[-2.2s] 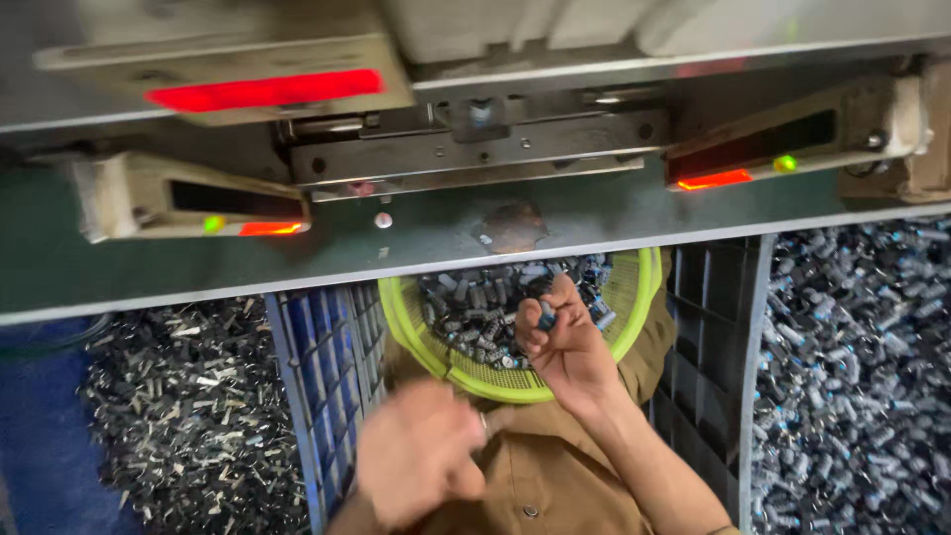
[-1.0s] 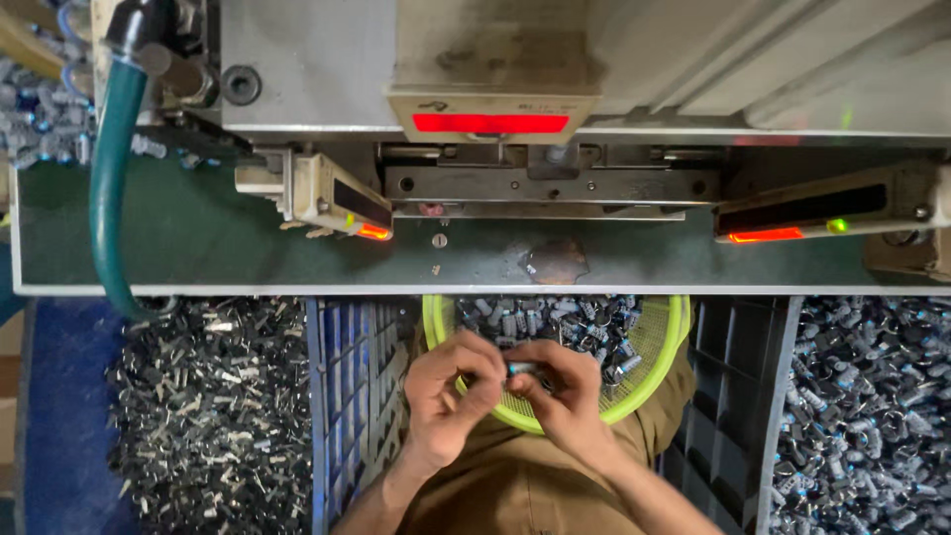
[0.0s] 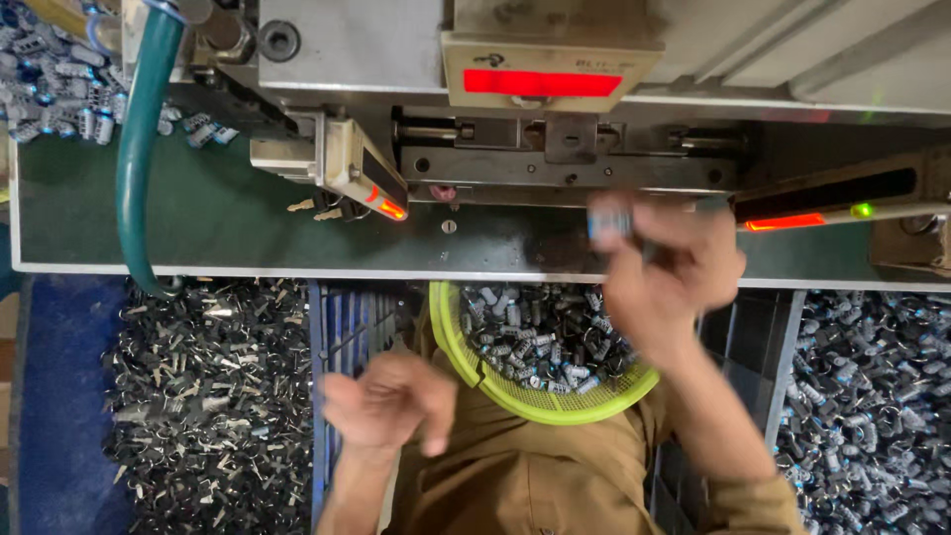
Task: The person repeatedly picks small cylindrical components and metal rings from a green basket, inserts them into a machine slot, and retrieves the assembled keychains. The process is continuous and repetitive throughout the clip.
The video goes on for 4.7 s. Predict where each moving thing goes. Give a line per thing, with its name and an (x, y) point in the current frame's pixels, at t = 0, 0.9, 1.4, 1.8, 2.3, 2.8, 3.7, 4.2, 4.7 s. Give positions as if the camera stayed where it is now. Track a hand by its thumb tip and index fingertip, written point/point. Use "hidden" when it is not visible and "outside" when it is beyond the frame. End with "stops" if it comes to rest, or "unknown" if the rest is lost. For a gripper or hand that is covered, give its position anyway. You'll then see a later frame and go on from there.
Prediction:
silver lock cylinder with blue cap: (609, 223) (563, 133) hidden hidden hidden hidden hidden hidden hidden
silver lock cylinder with blue cap: hidden hidden (540, 340) (560, 357) (577, 129) (575, 136) hidden hidden hidden
silver lock cylinder with blue cap: hidden hidden hidden hidden hidden hidden (563, 306) (576, 148) hidden
left hand: (312, 387)/(418, 405) (494, 341)/(495, 339) (539, 363)/(530, 334) (542, 365)/(536, 354) (500, 355)/(510, 361) (494, 362)/(486, 348) (407, 382)/(390, 363) (166, 67)/(151, 59) outside
right hand: (621, 229)/(653, 224) (492, 324)/(517, 291) (565, 358)/(548, 345) (562, 359)/(586, 349) (608, 150)/(606, 138) (543, 356)/(544, 315) (574, 306)/(579, 304) (598, 154)/(588, 145) (615, 351)/(603, 340)

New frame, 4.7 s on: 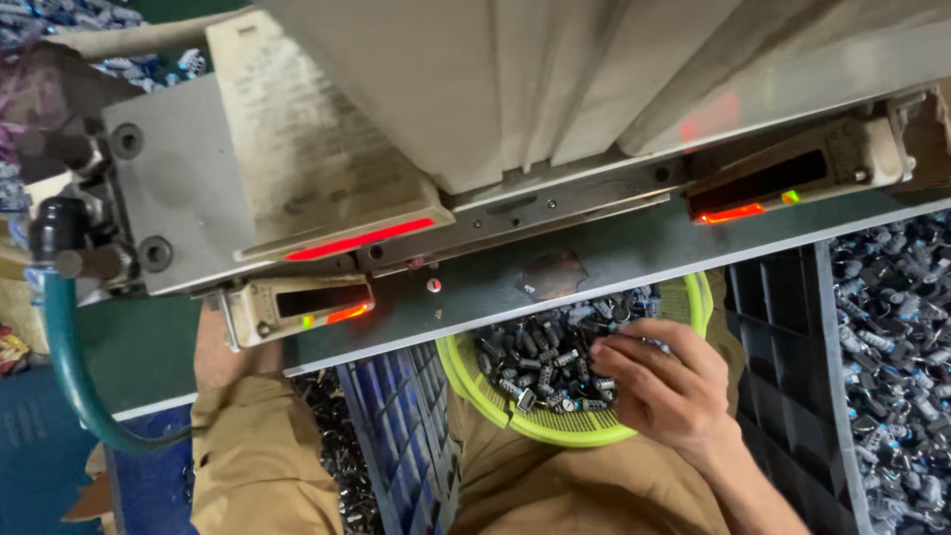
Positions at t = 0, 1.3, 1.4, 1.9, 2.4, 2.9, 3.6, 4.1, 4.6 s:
silver lock cylinder with blue cap: hidden (433, 366) (422, 395) (453, 392) (495, 416) (565, 412) (916, 259) hidden hidden
left hand: (211, 2)/(209, 6) (416, 362)/(437, 353) (405, 387)/(407, 375) (440, 390)/(443, 388) (464, 410)/(484, 409) (539, 378)/(556, 379) (552, 405)/(555, 360) unknown
right hand: (628, 357)/(609, 351) (599, 384)/(571, 375) (604, 380)/(580, 374) (593, 392)/(563, 379) (573, 400)/(559, 397) (557, 422)/(565, 387) (902, 262)/(928, 245) unknown

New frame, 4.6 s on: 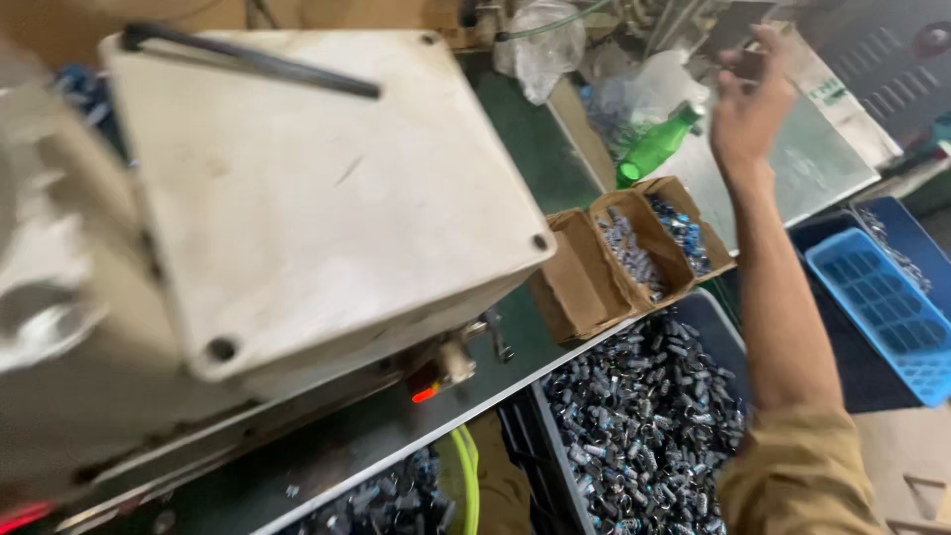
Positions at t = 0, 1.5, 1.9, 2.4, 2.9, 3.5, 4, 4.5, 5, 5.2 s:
silver lock cylinder with blue cap: hidden (390, 498) (245, 391) (230, 387) (230, 387) hidden hidden hidden hidden hidden
silver lock cylinder with blue cap: hidden outside outside outside outside outside (254, 371) (241, 390) stops
left hand: outside/(345, 522) outside outside outside outside outside outside outside outside outside
right hand: (723, 44)/outside (389, 512)/(395, 476) (310, 383)/(289, 374) outside outside outside/(377, 526) (278, 356)/(262, 361) (373, 514)/(357, 510) outside/(383, 527) outside

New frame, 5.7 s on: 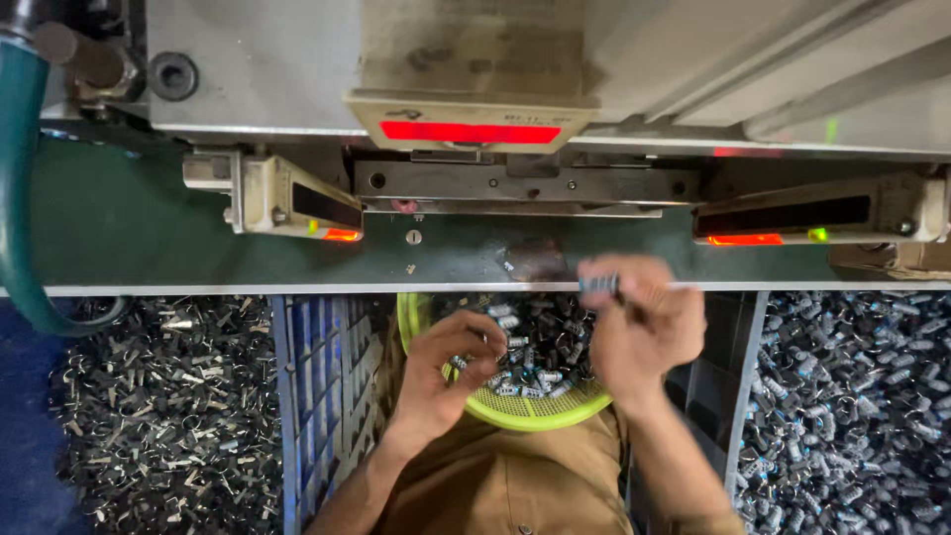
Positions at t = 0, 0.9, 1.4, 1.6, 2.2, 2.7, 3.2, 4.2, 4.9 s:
silver lock cylinder with blue cap: hidden (525, 348) (521, 356) (587, 314) (536, 151) (536, 151) hidden hidden hidden
silver lock cylinder with blue cap: hidden hidden hidden hidden hidden (501, 350) (521, 349) (551, 144) (552, 146)
left hand: (498, 364)/(494, 357) (496, 355)/(492, 342) (502, 360)/(494, 344) (482, 350)/(479, 339) (473, 364)/(475, 366) (498, 365)/(485, 350) (490, 368)/(497, 352) (445, 362)/(451, 380) (478, 373)/(471, 367)
right hand: (607, 277)/(634, 279) (531, 355)/(543, 331) (531, 352)/(552, 349) (584, 309)/(607, 309) (568, 209)/(561, 205) (553, 358)/(534, 347) (520, 352)/(542, 338) (572, 148)/(568, 134) (514, 351)/(513, 322)

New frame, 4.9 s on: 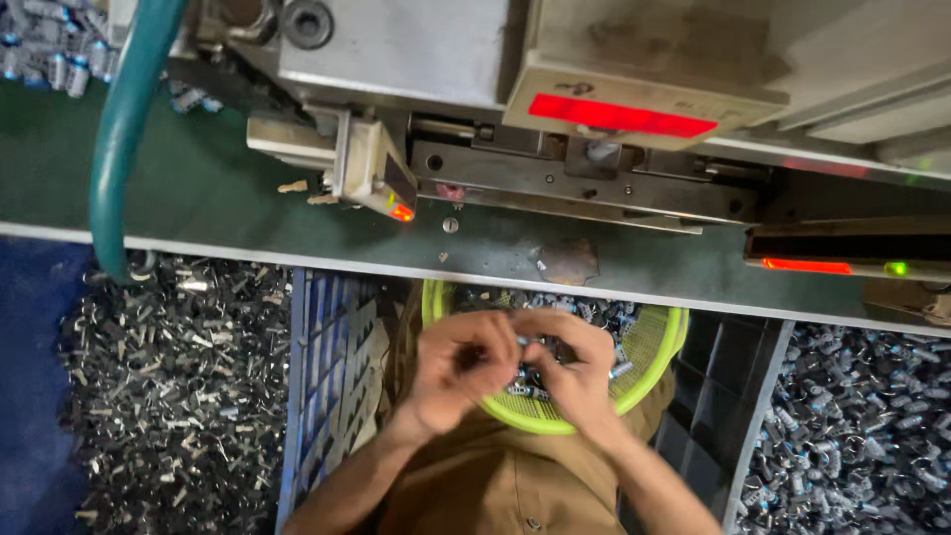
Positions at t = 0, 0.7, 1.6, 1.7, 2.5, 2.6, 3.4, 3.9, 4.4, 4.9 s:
silver lock cylinder with blue cap: (525, 342) (531, 345) (605, 159) (605, 159) (605, 159) (605, 159) hidden hidden hidden hidden
silver lock cylinder with blue cap: hidden hidden hidden hidden (590, 487) (568, 428) (585, 355) (574, 143) (591, 139) (591, 139)
left hand: (504, 370)/(496, 362) (453, 425)/(462, 403) (525, 341)/(530, 335) (527, 335)/(523, 336) (542, 406)/(573, 389) (554, 382)/(577, 370) (543, 446)/(546, 422) (450, 396)/(480, 395) (509, 400)/(499, 387) (525, 373)/(523, 364)
right hand: (535, 351)/(539, 323) (535, 346)/(547, 336) (633, 264)/(630, 264) (627, 312)/(634, 314) (575, 376)/(559, 354) (573, 368)/(560, 358) (580, 354)/(596, 344) (604, 160)/(591, 133) (523, 378)/(521, 353) (539, 359)/(558, 345)

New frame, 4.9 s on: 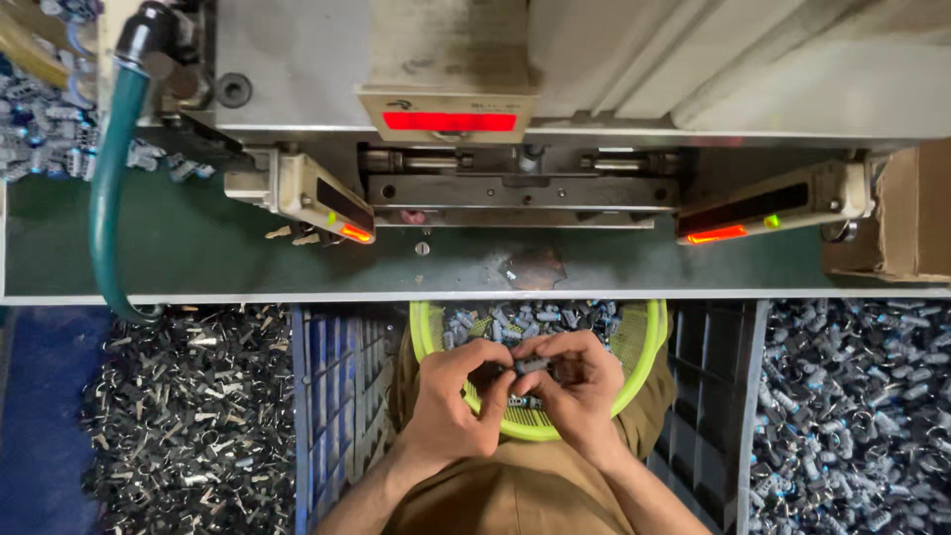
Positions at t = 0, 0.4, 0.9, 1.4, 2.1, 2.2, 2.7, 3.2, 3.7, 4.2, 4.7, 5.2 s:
silver lock cylinder with blue cap: (530, 364) (563, 309) (514, 165) (524, 165) (524, 165) hidden hidden hidden hidden hidden hidden hidden
silver lock cylinder with blue cap: hidden hidden hidden hidden (553, 379) (549, 382) (582, 302) (530, 163) (533, 159) (533, 159) hidden hidden
silver lock cylinder with blue cap: hidden hidden hidden hidden hidden hidden hidden hidden (522, 375) (541, 359) (532, 157) (532, 163)
black-headed keys on a ring: hidden hidden hidden hidden hidden hidden hidden hidden (493, 373) (445, 403) hidden hidden
left hand: (507, 377)/(503, 369) (374, 426)/(423, 415) (516, 377)/(520, 364) (504, 400)/(520, 378) (515, 398)/(531, 381) (519, 402)/(531, 382) (495, 390)/(495, 381) (478, 398)/(496, 415) (514, 383)/(503, 362) (467, 412)/(465, 390) (485, 361)/(486, 348) (482, 360)/(484, 349)
right hand: (526, 367)/(541, 351) (559, 317)/(583, 300) (551, 168)/(534, 163) (538, 379)/(547, 368) (557, 387)/(554, 364) (555, 391)/(559, 370) (581, 301)/(595, 290) (565, 183)/(542, 177) (554, 377)/(546, 363) (537, 366)/(561, 352) (550, 166)/(542, 144) (570, 301)/(553, 305)

